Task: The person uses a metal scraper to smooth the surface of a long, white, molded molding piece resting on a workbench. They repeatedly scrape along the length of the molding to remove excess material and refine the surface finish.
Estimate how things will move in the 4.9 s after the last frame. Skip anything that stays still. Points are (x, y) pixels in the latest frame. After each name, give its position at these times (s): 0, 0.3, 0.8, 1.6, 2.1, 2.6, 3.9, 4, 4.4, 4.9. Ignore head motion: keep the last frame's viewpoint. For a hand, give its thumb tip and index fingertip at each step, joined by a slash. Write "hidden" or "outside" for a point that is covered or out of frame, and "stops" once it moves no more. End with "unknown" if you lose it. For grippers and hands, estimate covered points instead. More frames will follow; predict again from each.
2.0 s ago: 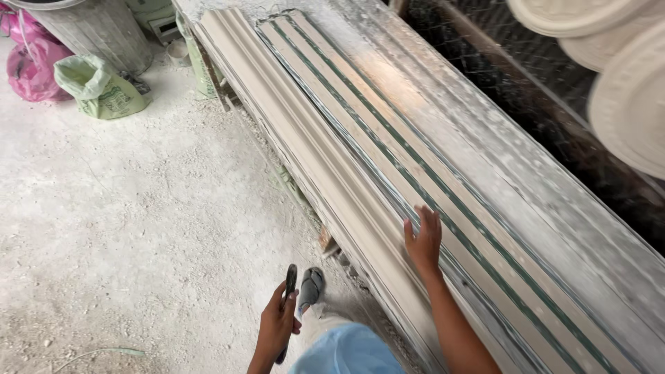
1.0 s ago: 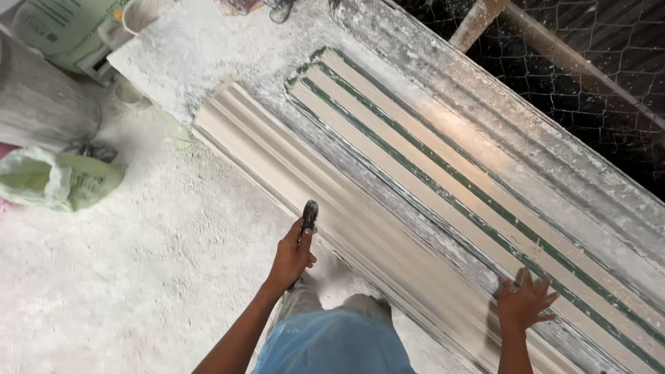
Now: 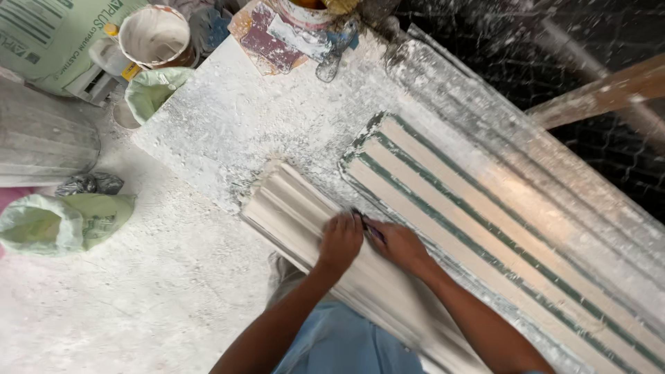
metal scraper with purple handle: (366, 224) (310, 183) (293, 166) (358, 217) (319, 196) (355, 216) (500, 315) (525, 331) (552, 352) outside
left hand: (354, 226)/(351, 209) (301, 189)/(301, 171) (281, 175)/(269, 152) (348, 203)/(349, 203) (303, 171)/(327, 190) (344, 197)/(361, 211) (486, 296)/(499, 306) (513, 313)/(523, 323) (539, 339)/(549, 342) (574, 368)/outside
right hand: (368, 232)/(362, 215) (314, 192)/(311, 177) (291, 188)/(301, 173) (412, 309)/(454, 327) (405, 310)/(447, 325) (403, 308)/(446, 324) outside outside outside outside

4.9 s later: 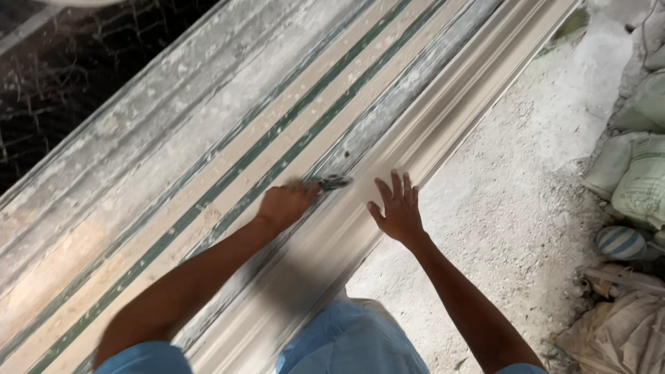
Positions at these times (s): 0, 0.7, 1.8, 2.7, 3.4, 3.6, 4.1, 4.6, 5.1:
metal scraper with purple handle: (322, 184) (390, 101) (476, 17) outside outside outside outside (564, 1) outside
left hand: (297, 200)/(313, 182) (372, 110)/(382, 99) (463, 26)/(463, 23) outside outside (572, 2)/outside (525, 1)/outside outside (512, 7)/outside
right hand: (372, 203)/(379, 181) (432, 127)/(435, 106) (505, 52)/(509, 28) (532, 14)/outside outside (557, 13)/(538, 20) outside outside/(567, 2) outside/(572, 1)

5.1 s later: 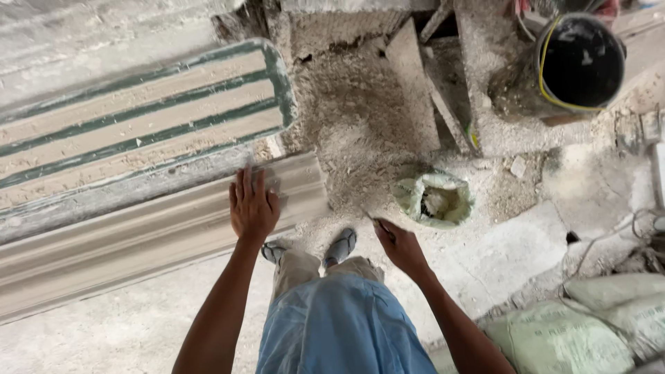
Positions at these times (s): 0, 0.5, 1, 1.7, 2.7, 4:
metal scraper with purple handle: (376, 222) (337, 199) (353, 193) (368, 196) (365, 234) (359, 185)
right hand: (367, 224)/(365, 214) (348, 207)/(350, 204) (348, 198)/(348, 191) (373, 207)/(370, 202) (360, 235)/(357, 224) (360, 201)/(358, 195)

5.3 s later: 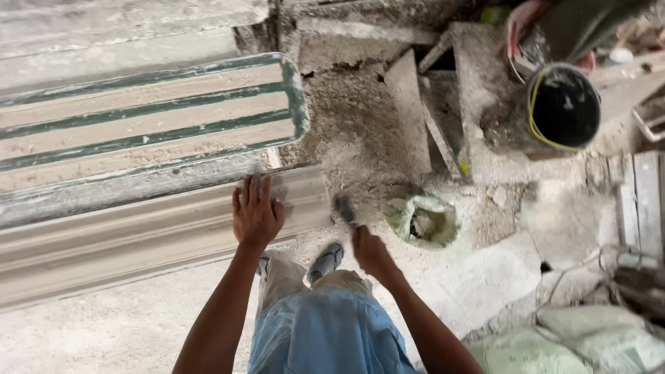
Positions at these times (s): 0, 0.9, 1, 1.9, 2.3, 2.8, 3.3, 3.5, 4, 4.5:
metal scraper with purple handle: (349, 218) (268, 202) (179, 253) outside outside outside outside outside outside outside
left hand: (275, 199)/(266, 175) (204, 279)/(217, 264) (143, 308)/(165, 288) outside outside outside outside outside outside outside
right hand: (354, 230)/(356, 236) (275, 226)/(284, 218) (194, 267)/(198, 260) outside outside outside outside outside outside outside

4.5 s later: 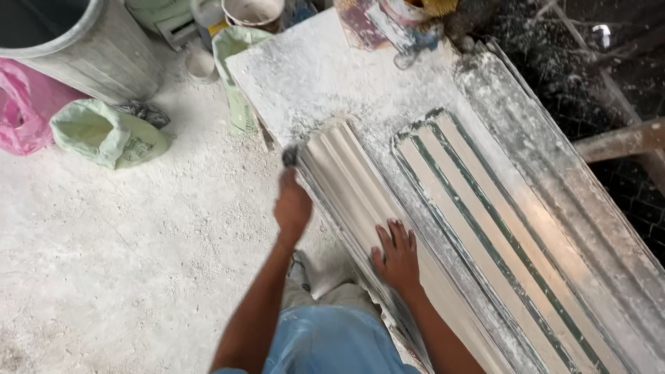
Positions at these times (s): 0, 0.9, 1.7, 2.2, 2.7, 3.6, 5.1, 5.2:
metal scraper with purple handle: (289, 164) (322, 222) (360, 290) (393, 339) (404, 347) outside outside outside
left hand: (297, 190)/(291, 166) (304, 221)/(315, 225) (337, 282)/(346, 287) (372, 330)/(380, 333) (385, 344)/(392, 342) outside outside outside
right hand: (375, 247)/(379, 226) (384, 285)/(403, 275) (376, 328)/(374, 319) (393, 361)/(386, 344) outside outside outside outside

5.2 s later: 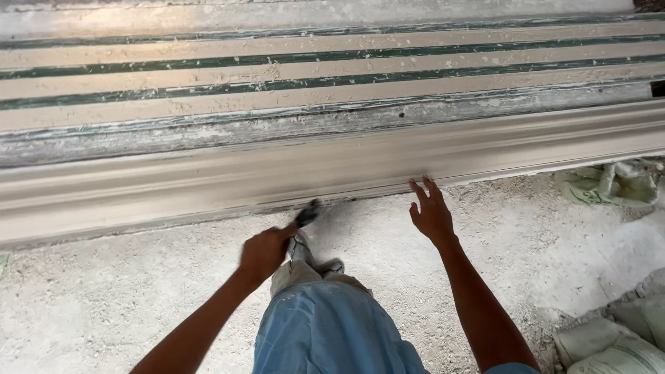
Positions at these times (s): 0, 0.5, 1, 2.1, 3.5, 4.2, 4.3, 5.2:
metal scraper with purple handle: (301, 219) (355, 212) (412, 202) (449, 200) (544, 182) (587, 177) (602, 177) (619, 170)
left hand: (291, 239)/(298, 229) (342, 229)/(350, 220) (401, 217)/(407, 208) (442, 217)/(443, 208) (537, 198)/(536, 190) (586, 193)/(585, 187) (596, 192)/(593, 187) (621, 182)/(620, 176)
right hand: (413, 204)/(412, 179) (426, 206)/(423, 185) (468, 195)/(471, 174) (529, 201)/(532, 176) (591, 181)/(592, 160) (588, 181)/(573, 177) (589, 177)/(570, 179) (616, 183)/(601, 183)

